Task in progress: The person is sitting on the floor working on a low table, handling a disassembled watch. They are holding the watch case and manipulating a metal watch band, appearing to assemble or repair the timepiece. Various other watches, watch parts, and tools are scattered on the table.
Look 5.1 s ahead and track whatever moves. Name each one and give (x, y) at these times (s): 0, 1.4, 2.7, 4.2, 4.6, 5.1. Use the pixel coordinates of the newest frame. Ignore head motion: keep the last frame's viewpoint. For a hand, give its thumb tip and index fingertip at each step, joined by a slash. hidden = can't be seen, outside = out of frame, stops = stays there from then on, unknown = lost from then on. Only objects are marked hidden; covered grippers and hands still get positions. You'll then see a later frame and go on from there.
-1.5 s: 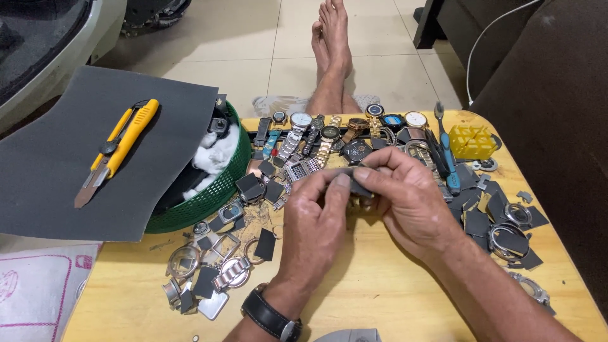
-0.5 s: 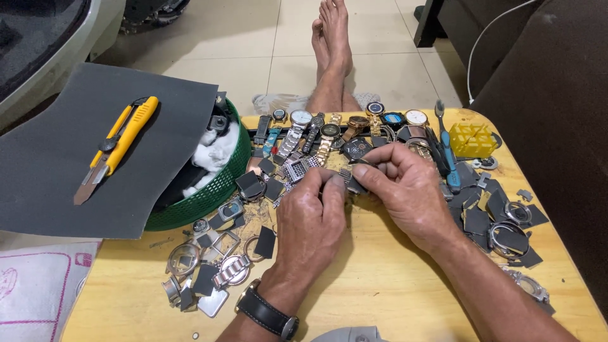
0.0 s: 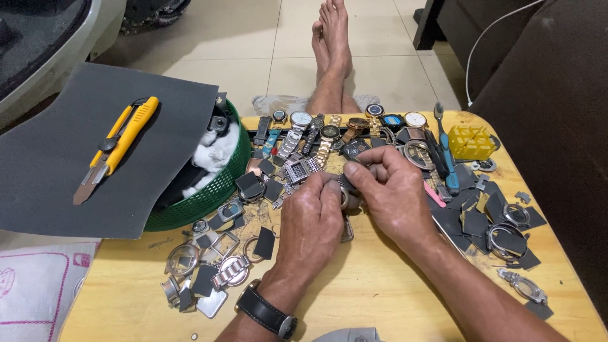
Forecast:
left hand: (330, 186)/(348, 189) (346, 198)/(354, 191) (331, 197)/(349, 187) (345, 194)/(356, 187) (344, 195)/(359, 191) (337, 196)/(359, 189)

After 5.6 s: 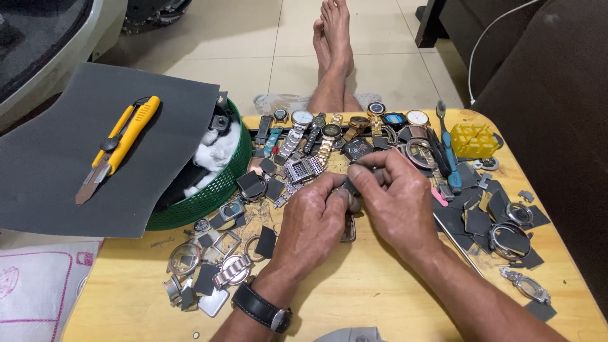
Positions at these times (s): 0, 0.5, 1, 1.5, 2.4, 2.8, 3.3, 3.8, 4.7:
metal watch with link band: (346, 193) (348, 196) (345, 191) (347, 187) (349, 191) (346, 187) (344, 185) (344, 184) (340, 181)
left hand: (339, 196)/(359, 193) (340, 197)/(358, 195) (340, 194)/(361, 188) (344, 192)/(358, 185) (342, 192)/(356, 190) (341, 191)/(356, 189) (337, 189)/(352, 191) (338, 188)/(353, 190) (334, 183)/(351, 188)

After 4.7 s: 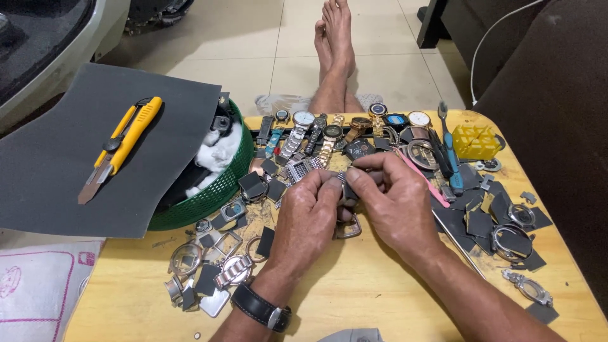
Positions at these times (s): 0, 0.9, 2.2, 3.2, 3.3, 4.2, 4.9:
metal watch with link band: (340, 181) (340, 177) (343, 182) (348, 194) (348, 194) (351, 195) (350, 202)
small dark sandpaper piece: (349, 189) (347, 191) (351, 184) (356, 186) (355, 188) (359, 181) (354, 189)
left hand: (335, 183)/(351, 189) (334, 177)/(350, 188) (338, 186)/(353, 183) (339, 193)/(360, 179) (338, 193)/(359, 179) (342, 194)/(359, 182) (340, 194)/(360, 189)
right hand: (351, 173)/(356, 165) (347, 175)/(350, 167) (349, 167)/(355, 161) (357, 168)/(359, 164) (354, 172)/(356, 167) (364, 163)/(366, 160) (355, 171)/(359, 167)

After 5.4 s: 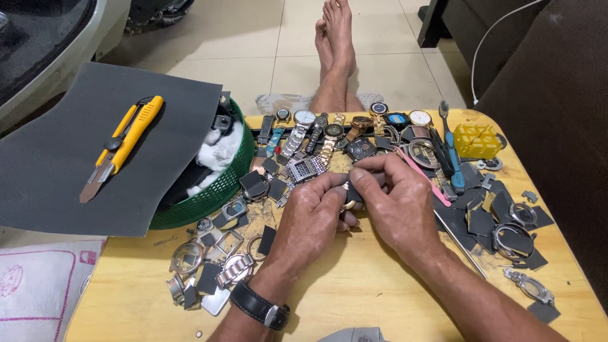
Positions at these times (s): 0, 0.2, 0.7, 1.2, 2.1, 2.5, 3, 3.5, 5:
metal watch with link band: (349, 203) (344, 205) (344, 205) (344, 191) stops
small dark sandpaper piece: (353, 191) (350, 195) (349, 195) (351, 192) (360, 173) (367, 171) (370, 163) stops
right hand: (356, 173)/(357, 168) (350, 180)/(354, 171) (349, 176)/(353, 168) (349, 178)/(356, 167) (354, 182)/(358, 167) (360, 182)/(370, 161) stops

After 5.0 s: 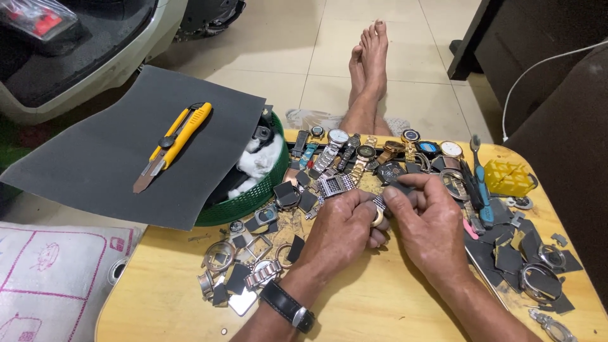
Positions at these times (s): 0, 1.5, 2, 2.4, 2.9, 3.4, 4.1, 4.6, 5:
small dark sandpaper piece: (400, 188) (403, 190) (386, 205) (388, 206) (391, 202) (391, 201) (385, 194) (398, 192) (400, 188)
left hand: (373, 207)/(386, 211) (362, 200)/(374, 200) (370, 207)/(386, 205) (373, 205)/(387, 202) (377, 209)/(393, 205) (378, 210)/(393, 204) (376, 209)/(394, 204) (376, 215)/(398, 207) (371, 218)/(391, 208)
right hand: (390, 197)/(400, 182) (393, 193)/(404, 180) (389, 192)/(389, 185) (389, 194)/(388, 185) (391, 197)/(394, 178) (394, 194)/(393, 185) (383, 205)/(387, 185) (391, 202)/(398, 190) (392, 194)/(401, 183)

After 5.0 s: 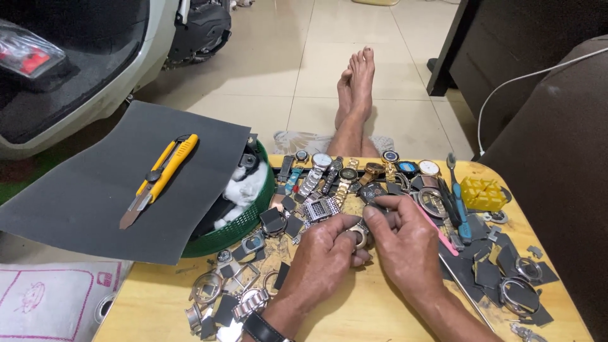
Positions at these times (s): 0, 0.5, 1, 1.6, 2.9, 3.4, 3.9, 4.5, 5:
small dark sandpaper piece: (377, 208) (377, 207) (377, 204) (370, 210) (374, 204) (371, 203) (365, 220) (366, 224) (363, 213)
left hand: (349, 239)/(369, 228) (350, 238)/(369, 227) (349, 238)/(367, 226) (350, 236)/(367, 222) (348, 234)/(361, 222) (352, 231)/(366, 220) (348, 231)/(363, 221) (357, 230)/(365, 223) (360, 232)/(369, 228)
right hand: (369, 215)/(378, 203) (370, 210)/(378, 201) (370, 210)/(380, 201) (364, 214)/(373, 204) (368, 202)/(378, 197) (369, 203)/(375, 195) (370, 209)/(370, 200) (367, 215)/(366, 206) (367, 207)/(363, 200)

